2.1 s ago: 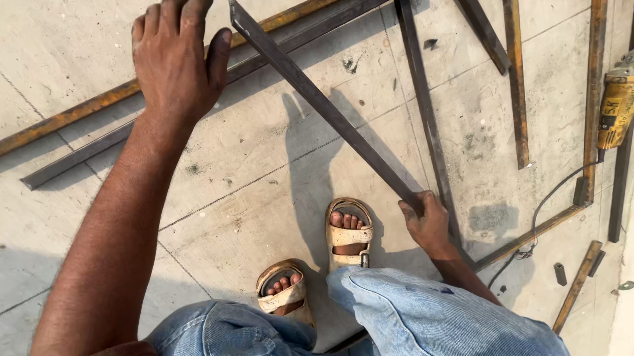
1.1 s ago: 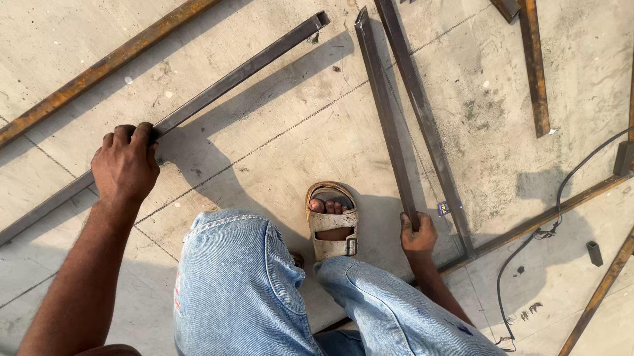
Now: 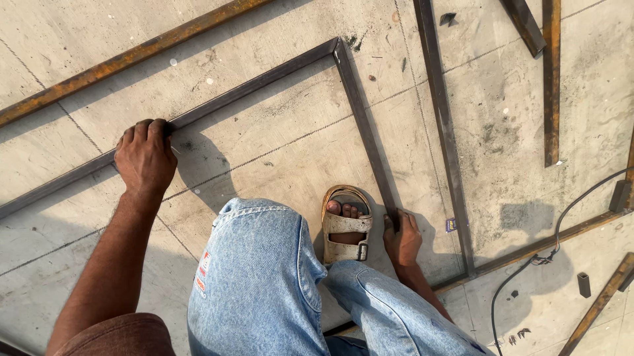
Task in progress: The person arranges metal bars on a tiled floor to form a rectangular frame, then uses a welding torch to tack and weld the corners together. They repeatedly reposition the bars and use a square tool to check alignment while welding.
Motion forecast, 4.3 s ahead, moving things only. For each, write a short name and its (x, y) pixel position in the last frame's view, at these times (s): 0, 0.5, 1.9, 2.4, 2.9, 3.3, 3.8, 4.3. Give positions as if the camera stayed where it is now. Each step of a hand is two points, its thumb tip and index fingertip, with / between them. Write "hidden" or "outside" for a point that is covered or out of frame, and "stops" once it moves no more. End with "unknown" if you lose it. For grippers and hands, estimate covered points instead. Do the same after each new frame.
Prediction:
long dark mitered steel bar: (154, 135) (154, 111) hidden (158, 77) (137, 89) (121, 99) (67, 283) outside
long dark mitered steel bar: (376, 168) (377, 159) (404, 181) (383, 156) (378, 149) (379, 151) hidden hidden
left hand: (166, 134)/(162, 125) (154, 117)/(149, 110) unknown
right hand: (387, 217)/(395, 210) (388, 209)/(396, 202) (380, 208)/(387, 194) (391, 208)/(399, 197) stops

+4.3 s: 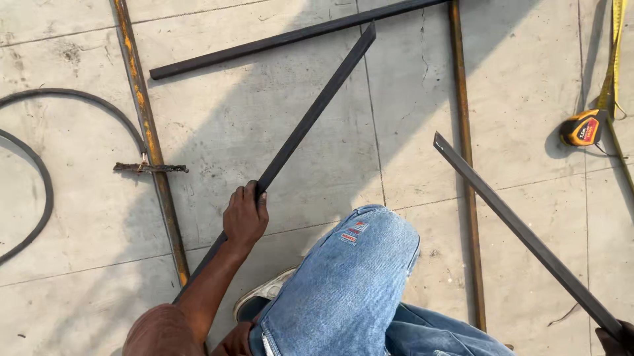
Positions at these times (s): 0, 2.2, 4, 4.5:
long dark mitered steel bar: (267, 178) (239, 242) stops
left hand: (263, 193)/(255, 183) (233, 128)/(205, 117) unknown

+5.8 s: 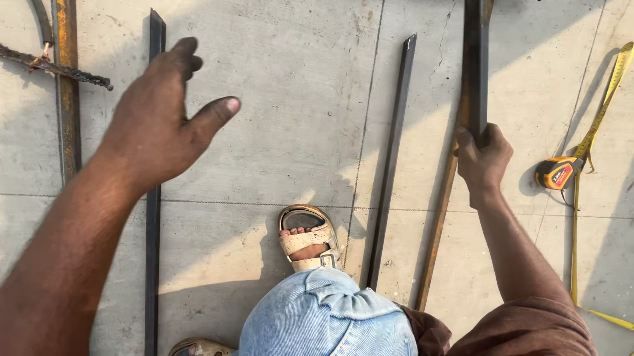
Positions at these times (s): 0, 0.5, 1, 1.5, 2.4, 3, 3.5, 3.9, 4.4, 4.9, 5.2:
long dark mitered steel bar: (154, 193) (154, 193) (157, 157) (187, 179) (177, 172) (177, 149) stops
long dark mitered steel bar: (390, 168) (390, 168) (390, 168) (390, 168) (390, 168) (390, 168) (383, 157) stops
short rust-patched mitered steel bar: (478, 74) (538, 94) (328, 55) (300, 55) (302, 61) (282, 54) stops
short dark brown mitered steel bar: (470, 59) (513, 110) stops
left hand: (233, 107)/(182, 44) outside (172, 137)/(140, 140) (185, 174)/(170, 171) (184, 135)/(162, 124) (174, 25)/(176, 18) (165, 31)/(167, 26) (145, 21)/(136, 0) (167, 31)/(169, 28) (167, 37)/(170, 32) (171, 32)/(169, 31)
right hand: (461, 130)/(468, 137) (528, 150)/(531, 153) (338, 65)/(343, 48) (307, 57)/(307, 39) (311, 60)/(314, 44) (394, 125)/(422, 119) (379, 145)/(390, 147) (386, 110)/(412, 97) (388, 84)/(401, 66) (388, 83)/(401, 65) (385, 81)/(412, 59)

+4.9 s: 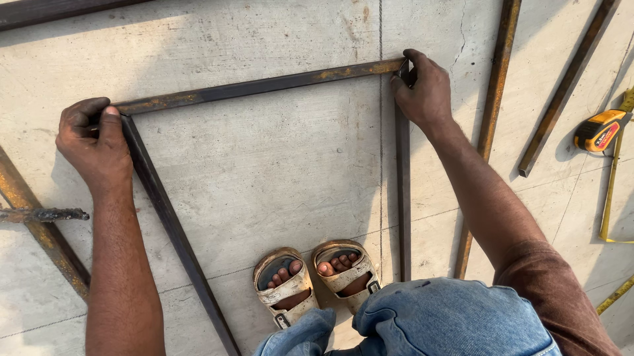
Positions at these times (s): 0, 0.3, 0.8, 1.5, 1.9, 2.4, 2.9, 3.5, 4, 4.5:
long dark mitered steel bar: (180, 237) (180, 241) (179, 233) (180, 235) (181, 232) (179, 240) (196, 232) (224, 188) stops
short rust-patched mitered steel bar: (260, 86) (260, 89) (252, 85) (258, 84) (259, 82) (272, 79) (271, 81) (270, 53) stops
left hand: (111, 120)/(111, 111) (113, 113)/(110, 112) (107, 118)/(107, 108) (110, 116)/(108, 109) (113, 116)/(110, 111) (75, 117)/(69, 92) (98, 116)/(85, 94) (100, 188)/(64, 171) outside outside
right hand: (397, 85)/(410, 56) (393, 88)/(424, 51) (404, 134)/(418, 125) (397, 77)/(412, 45) (394, 75)/(413, 45) (406, 73)/(416, 43) (405, 70)/(410, 49) (426, 61)/(434, 35) (132, 163)/(120, 140) (105, 201)/(93, 173)

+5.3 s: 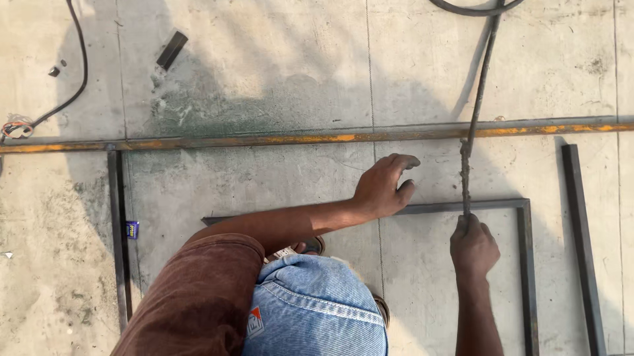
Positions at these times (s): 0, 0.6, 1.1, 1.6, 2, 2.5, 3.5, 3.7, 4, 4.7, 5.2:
welding ground rod on cable: (466, 180) (433, 164) (431, 161) (431, 161) (431, 161) (431, 161) (431, 161) (431, 161) (431, 161) (441, 176) (432, 165)
left hand: (408, 186)/(413, 164) (353, 130)/(357, 115) (248, 4)/outside (259, 6)/outside (258, 10)/outside (253, 14)/outside (348, 53)/(357, 33) (414, 107)/(426, 91) (386, 166)/(398, 148) (433, 181)/(443, 188) (421, 175)/(441, 176)
right hand: (461, 219)/(464, 220) (438, 213)/(457, 208) (447, 111)/(461, 97) outside outside outside outside outside (616, 352)/outside outside outside

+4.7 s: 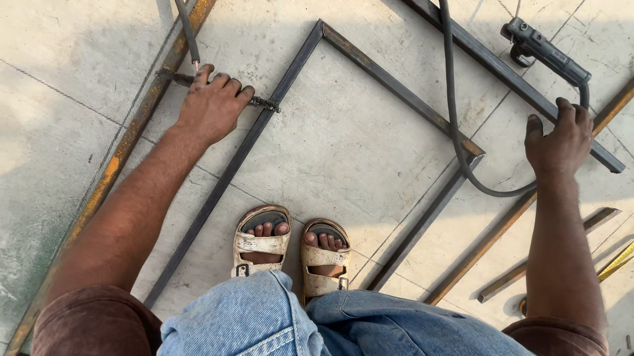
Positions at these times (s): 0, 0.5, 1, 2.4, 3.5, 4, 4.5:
long dark mitered steel bar: (236, 161) (236, 161) (236, 161) (220, 189) (208, 158) (208, 158) (201, 159)
short rust-patched mitered steel bar: (401, 89) (401, 89) (401, 89) (401, 89) (407, 102) (382, 73) (379, 85)
welding ground rod on cable: (222, 89) (199, 92) (239, 86) (226, 91) stops
left hand: (225, 100)/(245, 91) (205, 111)/(223, 88) (239, 98)/(247, 86) (219, 211)/(199, 201) (237, 145)/(210, 129) (215, 162)/(202, 148) (205, 163)/(193, 150)
right hand: (534, 120)/(559, 106) (498, 123)/(524, 107) (459, 132)/(480, 117) (351, 106)/(353, 80) (398, 103)/(408, 82) (383, 82)/(386, 65) (380, 90)/(382, 74)

